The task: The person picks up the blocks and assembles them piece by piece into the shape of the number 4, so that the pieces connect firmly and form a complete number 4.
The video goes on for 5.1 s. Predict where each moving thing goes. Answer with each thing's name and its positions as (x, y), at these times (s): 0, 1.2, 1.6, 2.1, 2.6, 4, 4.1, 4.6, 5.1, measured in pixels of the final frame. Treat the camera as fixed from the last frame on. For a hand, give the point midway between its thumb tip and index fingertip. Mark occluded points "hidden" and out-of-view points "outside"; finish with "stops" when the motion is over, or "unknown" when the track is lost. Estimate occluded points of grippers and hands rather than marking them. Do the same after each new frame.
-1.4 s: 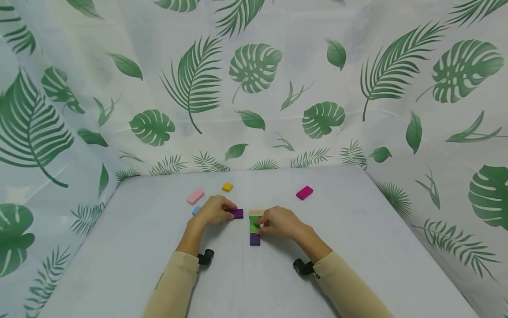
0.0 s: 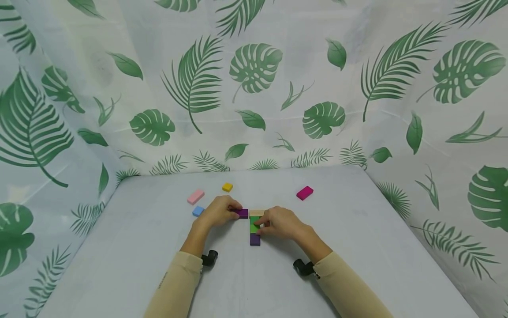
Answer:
left hand: (249, 213) (251, 213) (250, 213) (251, 213) (251, 213) (217, 198) (214, 198) (209, 206) (209, 209)

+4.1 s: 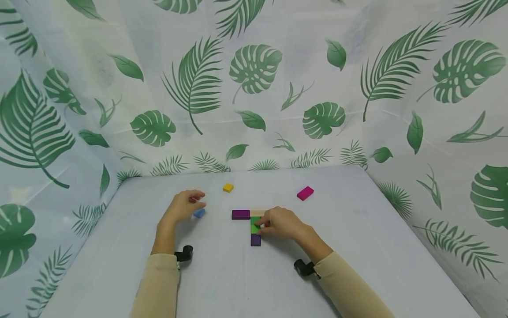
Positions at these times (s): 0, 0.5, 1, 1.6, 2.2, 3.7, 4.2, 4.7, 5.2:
small light blue block: (199, 213) (199, 212) (201, 212) (203, 213) (205, 213) (214, 211) (217, 211) (221, 211) (225, 211)
left hand: (214, 199) (209, 207) (210, 210) (213, 209) (215, 210) (225, 208) (228, 207) (231, 208) (234, 208)

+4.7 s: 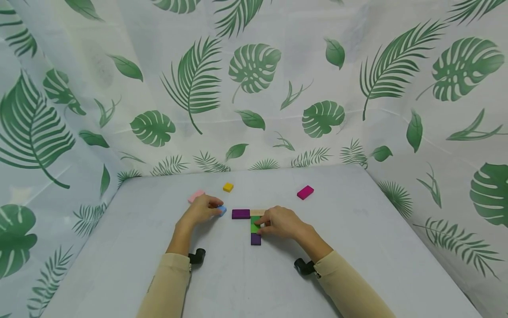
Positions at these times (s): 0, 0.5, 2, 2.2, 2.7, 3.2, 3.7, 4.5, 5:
left hand: (231, 207) (234, 207) (238, 208) (238, 208) (238, 208) (238, 208) (239, 207) (215, 193) (208, 196)

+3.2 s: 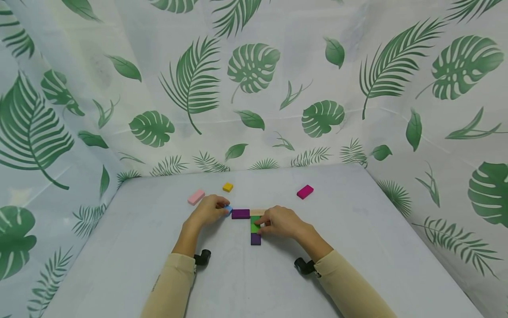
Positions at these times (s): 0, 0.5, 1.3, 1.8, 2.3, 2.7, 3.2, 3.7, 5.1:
long light pink block: (196, 197) (196, 197) (196, 197) (198, 197) (199, 197) (200, 198) (199, 198) (199, 199) (222, 201)
left hand: (238, 208) (238, 207) (214, 193) (208, 197) (207, 197) (207, 197) (206, 197) (206, 197) (229, 199)

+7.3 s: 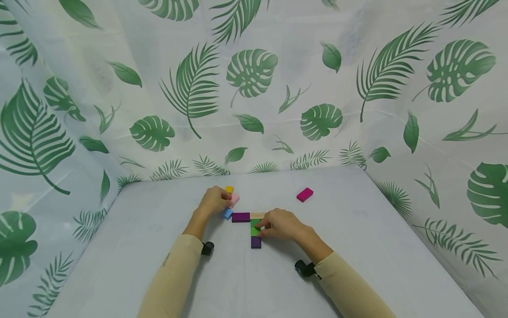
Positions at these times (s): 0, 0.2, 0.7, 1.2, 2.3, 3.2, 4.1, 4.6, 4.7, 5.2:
left hand: (241, 200) (242, 201) (243, 202) (244, 202) (244, 203) (243, 190) stops

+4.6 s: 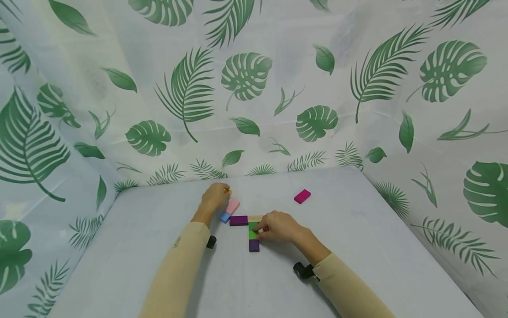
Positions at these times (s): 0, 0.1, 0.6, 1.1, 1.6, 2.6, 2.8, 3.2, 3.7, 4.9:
small yellow block: (228, 193) (228, 192) (229, 193) (228, 193) (229, 194) (234, 195) (235, 195) (237, 195) (238, 197) (241, 199)
left hand: (238, 190) (238, 191) (239, 191) (238, 191) (238, 192) (243, 192) (244, 192) (246, 193) (248, 193) (250, 196)

